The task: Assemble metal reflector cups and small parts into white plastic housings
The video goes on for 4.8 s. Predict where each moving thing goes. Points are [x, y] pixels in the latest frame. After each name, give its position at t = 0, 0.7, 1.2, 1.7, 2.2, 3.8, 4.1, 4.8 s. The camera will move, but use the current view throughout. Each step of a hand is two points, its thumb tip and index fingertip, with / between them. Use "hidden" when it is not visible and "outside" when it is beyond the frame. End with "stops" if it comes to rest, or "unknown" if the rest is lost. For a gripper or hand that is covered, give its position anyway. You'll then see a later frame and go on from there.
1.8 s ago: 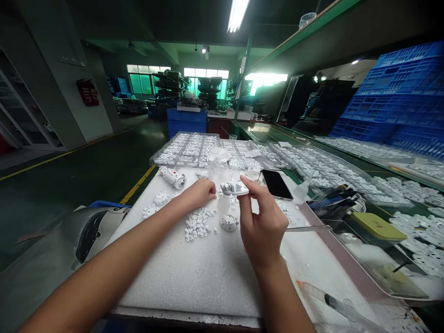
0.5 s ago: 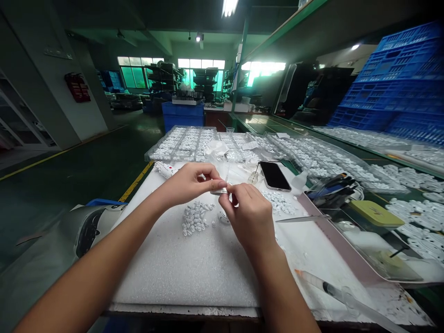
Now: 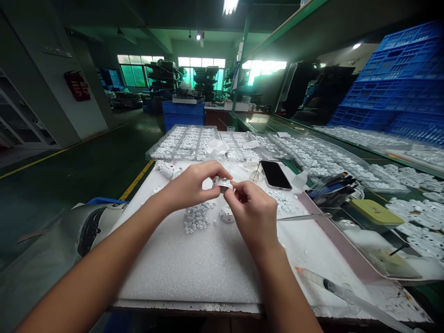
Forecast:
round white plastic housing: [223, 183] [205, 166] [212, 178] [217, 184] [217, 184] hidden [196, 166] [205, 175]
translucent squeeze bottle with nozzle: hidden [230, 189] [270, 200] [263, 198] [261, 197] [225, 196] stops
left hand: [222, 186]/[229, 182] [207, 163]/[206, 161] [213, 179]/[208, 176] [216, 185]/[212, 182] [216, 186]/[213, 182] unknown
right hand: [233, 188]/[231, 192] [224, 185]/[233, 187] [264, 186]/[276, 189] [259, 188]/[269, 192] [256, 187]/[266, 191] [218, 196]/[231, 185] [255, 167]/[267, 166] [274, 170]/[266, 166]

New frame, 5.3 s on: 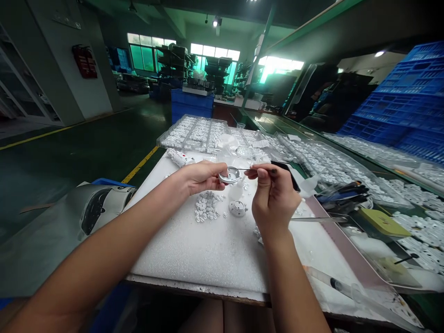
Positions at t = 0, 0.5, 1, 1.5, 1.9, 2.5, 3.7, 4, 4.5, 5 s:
round white plastic housing: [230, 175] [230, 175] [229, 173] [240, 160] [251, 171] [278, 254] [258, 180] [245, 173] [236, 177] [237, 177]
thin dark applicator stick: [251, 170] [277, 168] [280, 168] [274, 167] [270, 167] stops
left hand: [229, 175]/[227, 172] [229, 175]/[226, 172] [230, 176]/[225, 171] [238, 163]/[243, 157] [247, 174]/[262, 162] unknown
right hand: [261, 173]/[254, 170] [300, 169]/[290, 167] [293, 162]/[285, 166] [258, 172]/[262, 156] [256, 176]/[251, 165] [286, 239]/[274, 222] [261, 183]/[262, 167] [246, 181]/[244, 164] [245, 180]/[248, 167] [246, 182]/[251, 171]

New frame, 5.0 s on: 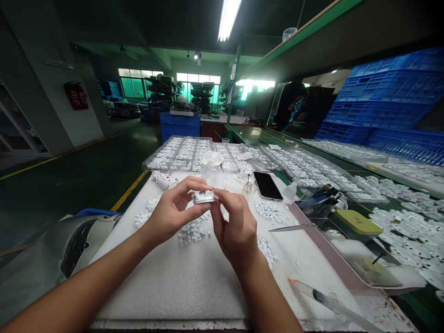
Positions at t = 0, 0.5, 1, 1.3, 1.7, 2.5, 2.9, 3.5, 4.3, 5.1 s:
round white plastic housing: [205, 197] [200, 200] [199, 202] [200, 201] [196, 202] [197, 200] [192, 192] [191, 201] stops
translucent squeeze bottle with nozzle: [217, 208] [217, 208] [217, 208] [217, 208] [217, 208] [217, 208] [217, 208] [219, 209] [232, 220] [214, 215]
left hand: [206, 201]/[211, 192] [202, 188]/[205, 192] [202, 190]/[201, 195] [199, 193]/[201, 198] [201, 209]/[202, 201] [203, 203]/[207, 193] [197, 190]/[200, 182] [198, 196]/[199, 196] [193, 197]/[193, 195] [194, 199]/[194, 197]
right hand: [215, 200]/[213, 191] [207, 203]/[204, 198] [208, 202]/[204, 201] [206, 206]/[204, 201] [205, 213]/[202, 204] [207, 208]/[205, 201] [233, 188]/[232, 187] [216, 204]/[224, 202] [231, 207]/[245, 204] [216, 206]/[224, 205]

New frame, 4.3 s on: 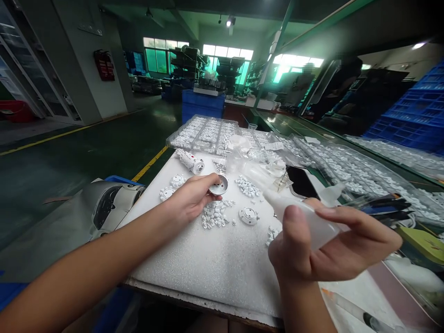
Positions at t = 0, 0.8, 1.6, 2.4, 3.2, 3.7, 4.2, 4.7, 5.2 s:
translucent squeeze bottle with nozzle: [305, 222] [274, 210] [301, 194] [242, 195] stops
thin dark applicator stick: [284, 176] hidden hidden hidden [341, 177] [251, 191] [314, 189] [301, 176] [294, 175]
right hand: [287, 203]/[314, 204] [263, 198]/[278, 199] [303, 184]/[304, 181] [256, 179]/[276, 180] [357, 175]/[345, 175] [253, 199]/[252, 191] [322, 189]/[320, 185] [314, 173]/[308, 173] [306, 170]/[309, 169]

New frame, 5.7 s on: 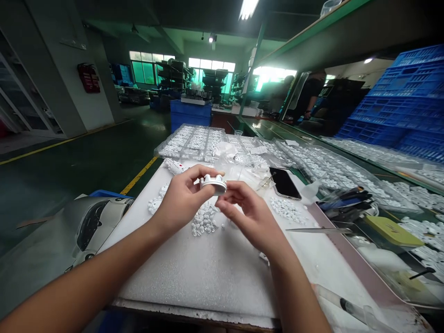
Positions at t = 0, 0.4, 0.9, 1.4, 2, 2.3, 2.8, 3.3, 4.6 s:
round white plastic housing: [214, 184] [227, 200] [239, 202] [242, 202] [180, 189] [167, 191] stops
round white plastic housing: [237, 218] [237, 218] [237, 218] [237, 218] [237, 218] [237, 218] [234, 218] [248, 201] [238, 195]
round white plastic housing: [164, 191] [164, 191] [164, 191] [164, 191] [172, 200] [176, 204] [179, 207] hidden hidden
left hand: [218, 184]/[222, 177] [232, 208]/[243, 194] [239, 225]/[243, 170] [242, 223]/[249, 188] [186, 196]/[181, 184] [179, 213]/[176, 198] [181, 218]/[174, 204] [214, 210]/[211, 204] [236, 188]/[231, 188]
right hand: [219, 201]/[221, 188] [236, 200]/[238, 200] [240, 202]/[248, 199] [243, 201]/[258, 191] [263, 195]/[285, 185] [284, 187]/[296, 179] [236, 225]/[239, 221] [249, 200]/[245, 193] [239, 190]/[234, 188]

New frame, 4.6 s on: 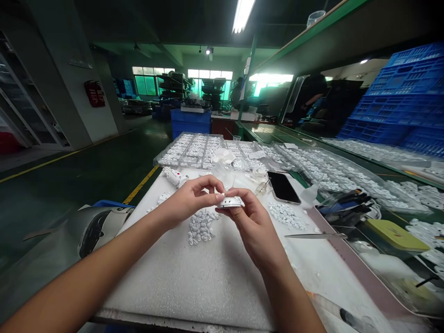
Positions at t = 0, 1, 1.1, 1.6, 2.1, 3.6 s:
round white plastic housing: [230, 203] [231, 202] [232, 202] [224, 198] [212, 194] [213, 201]
translucent squeeze bottle with nozzle: hidden hidden hidden hidden [232, 204] [257, 216]
left hand: [226, 195]/[222, 195] [226, 194]/[226, 196] [226, 193]/[227, 196] [219, 199]/[226, 191] [212, 191]/[213, 191] [214, 202]/[209, 198]
right hand: [229, 198]/[226, 196] [230, 197]/[232, 195] [232, 196]/[233, 195] [226, 197]/[227, 195] [225, 197]/[235, 198] [253, 208]/[260, 211]

